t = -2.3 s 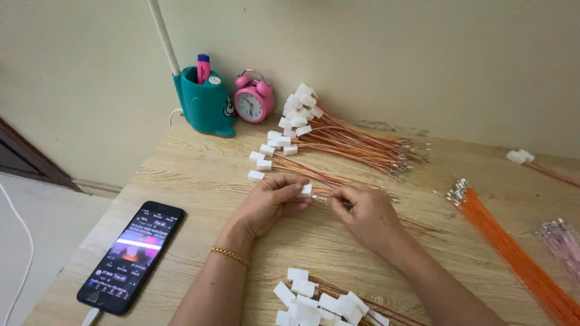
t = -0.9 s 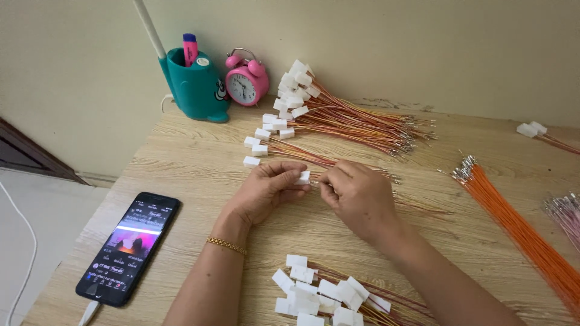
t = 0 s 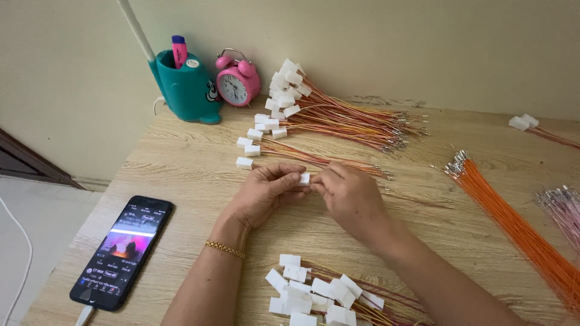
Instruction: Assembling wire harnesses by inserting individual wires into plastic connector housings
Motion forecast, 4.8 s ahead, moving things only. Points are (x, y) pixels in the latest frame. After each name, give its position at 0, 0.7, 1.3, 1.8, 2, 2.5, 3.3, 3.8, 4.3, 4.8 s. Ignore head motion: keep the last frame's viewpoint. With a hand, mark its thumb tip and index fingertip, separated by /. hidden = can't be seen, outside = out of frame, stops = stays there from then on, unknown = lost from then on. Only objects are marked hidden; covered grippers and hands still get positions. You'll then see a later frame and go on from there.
white connector housing with wires: (304, 178) (250, 138) (243, 145) stops
white connector housing with wires: (290, 260) (290, 260) (290, 260) (290, 260) (295, 247) (318, 195) (303, 186) (303, 189) (306, 186) (309, 183)
single orange wire: hidden hidden hidden hidden hidden hidden hidden hidden (491, 207) (434, 217)
left hand: (300, 176)/(303, 169) (252, 146)/(247, 134) (326, 184)/(331, 173) (325, 188)/(330, 177) (321, 180)/(328, 177) (318, 192)/(325, 180) (300, 186)/(307, 180) (300, 183)/(309, 182) (302, 183)/(311, 179) (304, 181)/(312, 175)
right hand: (317, 186)/(317, 186) (319, 231)/(322, 231) (364, 309)/(363, 297) (340, 275)/(346, 267) (346, 255)/(356, 247) (366, 210)/(366, 209) (442, 221)/(445, 224) (445, 173)/(447, 168) (451, 159)/(449, 158) (364, 193)/(359, 192)

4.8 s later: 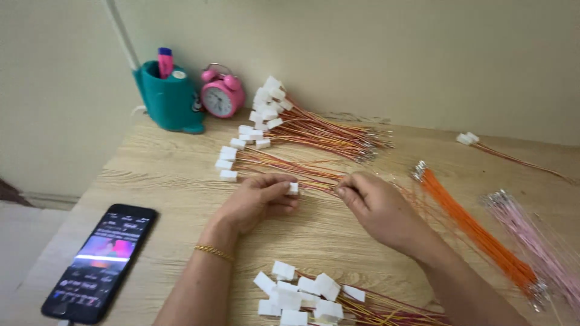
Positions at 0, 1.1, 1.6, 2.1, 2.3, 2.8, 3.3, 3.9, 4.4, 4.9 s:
white connector housing with wires: (293, 188) (290, 186) (291, 189) (297, 190) (298, 190) (303, 194) stops
single orange wire: (403, 213) (370, 212) (373, 214) (378, 217) (377, 217) (377, 219) (381, 220) (371, 219) (368, 221) hidden
single orange wire: hidden hidden hidden hidden hidden hidden hidden (418, 212) (435, 220) (386, 224)
left hand: (288, 186)/(295, 181) (285, 180)/(293, 178) (286, 181)/(296, 180) (293, 185)/(300, 182) (295, 186)/(301, 183) (301, 190)/(306, 186) (299, 192)/(304, 189) (301, 192)/(307, 191) (300, 193)/(308, 190) (299, 188)/(308, 188)
right hand: (344, 194)/(339, 194) (316, 196)/(315, 195) (318, 195)/(321, 198) (318, 197)/(324, 200) (316, 199)/(320, 201) (313, 201)/(315, 202) (315, 201)/(315, 200) (392, 192)/(393, 197) (402, 182)/(404, 182) (332, 211)/(331, 211)

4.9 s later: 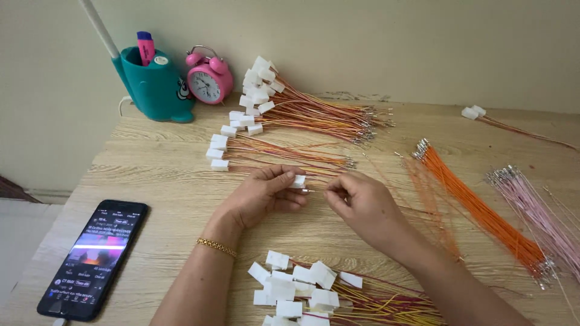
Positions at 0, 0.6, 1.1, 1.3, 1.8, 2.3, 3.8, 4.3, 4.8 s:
white connector housing with wires: (298, 181) (298, 181) (299, 181) (298, 181) (298, 181) (298, 182) (283, 183) stops
single orange wire: (385, 207) (385, 207) (385, 207) (385, 204) (382, 204) (376, 205) (346, 201) stops
left hand: (293, 173)/(303, 173) (294, 172)/(304, 172) (293, 173)/(304, 172) (293, 173)/(303, 172) (293, 173)/(302, 173) (293, 175)/(302, 174) (277, 180)/(287, 178) stops
right hand: (328, 195)/(327, 195) (327, 194)/(328, 193) (327, 195)/(329, 195) (323, 192)/(327, 193) (318, 188)/(319, 187) (313, 190)/(315, 189) (434, 147)/(429, 146) (562, 199)/(566, 203) (545, 195)/(556, 205)

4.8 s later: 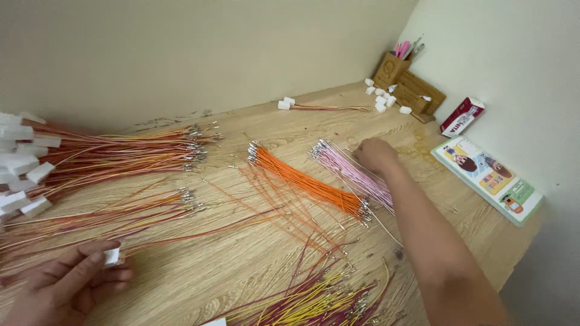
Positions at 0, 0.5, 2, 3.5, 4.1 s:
white connector housing with wires: (111, 257) (116, 255) (122, 251) (121, 250) (117, 249)
thin cream wire: (399, 174) (397, 166) (175, 252) (184, 237) (184, 234)
left hand: (98, 259)/(117, 246) (100, 258)/(118, 246) (112, 242)/(124, 234) (114, 238)/(122, 240) (111, 235)/(118, 238)
right hand: (352, 152)/(361, 156) (359, 138)/(358, 138) (129, 239)/(140, 231) (128, 234)/(130, 231) (129, 235)/(132, 231)

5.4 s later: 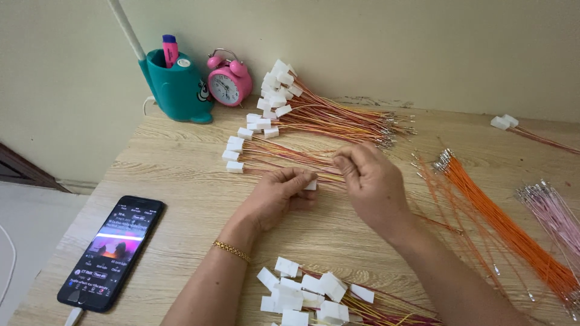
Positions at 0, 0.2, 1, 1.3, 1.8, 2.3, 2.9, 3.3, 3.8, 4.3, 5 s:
white connector housing with wires: (311, 185) (308, 179) (304, 179) (304, 178) (306, 181) (307, 182) (272, 156) (246, 150) (234, 156) (238, 164) (238, 164)
thin cream wire: (385, 186) (387, 188) (391, 202) (389, 202) (385, 202) (383, 199) hidden hidden hidden hidden hidden
bundle of orange wires: (503, 223) (503, 223) (503, 223) (503, 223) (503, 223) (503, 223) (503, 223) (503, 223) (503, 223) (503, 223) (530, 224)
left hand: (310, 176)/(313, 177) (306, 173)/(313, 171) (298, 169)/(310, 171) (299, 169)/(311, 170) (302, 170)/(312, 171) (304, 172)/(313, 172) (271, 151)/(272, 145) (245, 142)/(242, 140) (243, 150)/(240, 144) (312, 186)/(319, 161) (331, 207)/(329, 180)
right hand: (336, 161)/(334, 163) (338, 173)/(335, 172) (325, 182)/(328, 183) (322, 183)/(328, 183) (320, 186)/(322, 186) (320, 189)/(319, 188) (340, 179)/(333, 183) (362, 165)/(360, 169) (332, 162)/(335, 159) (456, 128)/(459, 125) (466, 185)/(470, 189)

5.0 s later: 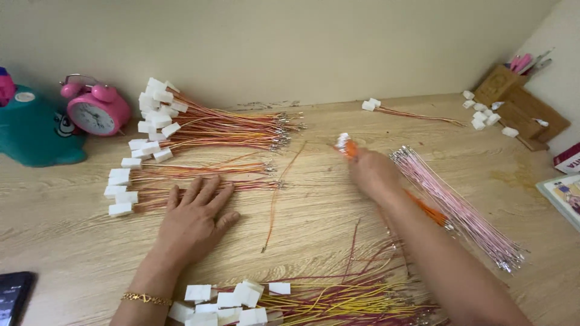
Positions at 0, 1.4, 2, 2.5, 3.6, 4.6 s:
white connector housing with wires: (279, 288) (279, 288) (279, 288) (279, 288) (285, 276) (213, 189)
bundle of orange wires: (391, 183) (395, 194) stops
single orange wire: hidden (361, 194) (354, 206) (342, 232) stops
left hand: (240, 215)/(234, 189) (238, 216)/(234, 191) (215, 204)/(216, 189) (237, 296)/(244, 259) (290, 293)/(291, 266) (208, 189)/(215, 183)
right hand: (350, 163)/(356, 165) (338, 160)/(346, 159) (327, 199)/(337, 204) (313, 175)/(314, 178) (299, 189)/(294, 193) (276, 175)/(266, 174)

